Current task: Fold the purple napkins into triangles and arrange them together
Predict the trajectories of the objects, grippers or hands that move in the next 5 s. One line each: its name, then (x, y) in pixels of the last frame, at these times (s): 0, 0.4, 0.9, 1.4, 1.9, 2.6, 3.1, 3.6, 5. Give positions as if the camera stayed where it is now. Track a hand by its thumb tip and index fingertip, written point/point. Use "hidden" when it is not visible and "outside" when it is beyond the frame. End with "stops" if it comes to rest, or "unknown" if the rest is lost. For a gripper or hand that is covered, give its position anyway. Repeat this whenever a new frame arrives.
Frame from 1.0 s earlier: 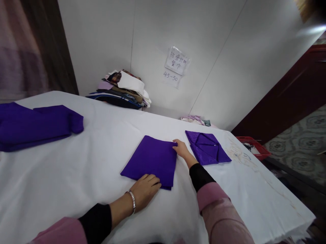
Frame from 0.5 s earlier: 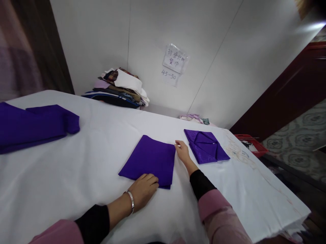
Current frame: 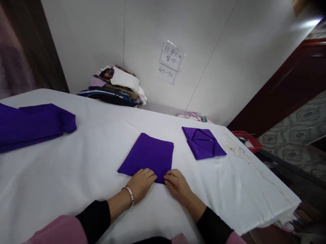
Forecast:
purple napkin folded into a square: (149, 157) (150, 157) (149, 160) (149, 158) (149, 158) (149, 163) (149, 163) (151, 163) (149, 157)
left hand: (151, 181)/(156, 181) (145, 177)/(147, 181) (124, 166)/(122, 171) (158, 192)/(161, 173) (164, 203)/(169, 180) (147, 176)/(150, 168) (135, 177)/(134, 163) (135, 176)/(134, 163) (137, 157)/(142, 153)
right hand: (166, 181)/(162, 178) (165, 185)/(161, 185) (164, 188)/(157, 189) (168, 195)/(160, 191) (154, 158)/(158, 148) (137, 155)/(137, 143) (133, 149)/(133, 140) (134, 143)/(138, 134) (140, 196)/(143, 169)

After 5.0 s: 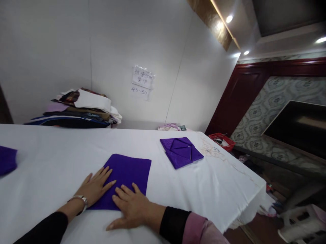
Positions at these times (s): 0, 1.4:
left hand: (108, 185)/(115, 179) (116, 165)/(117, 157)

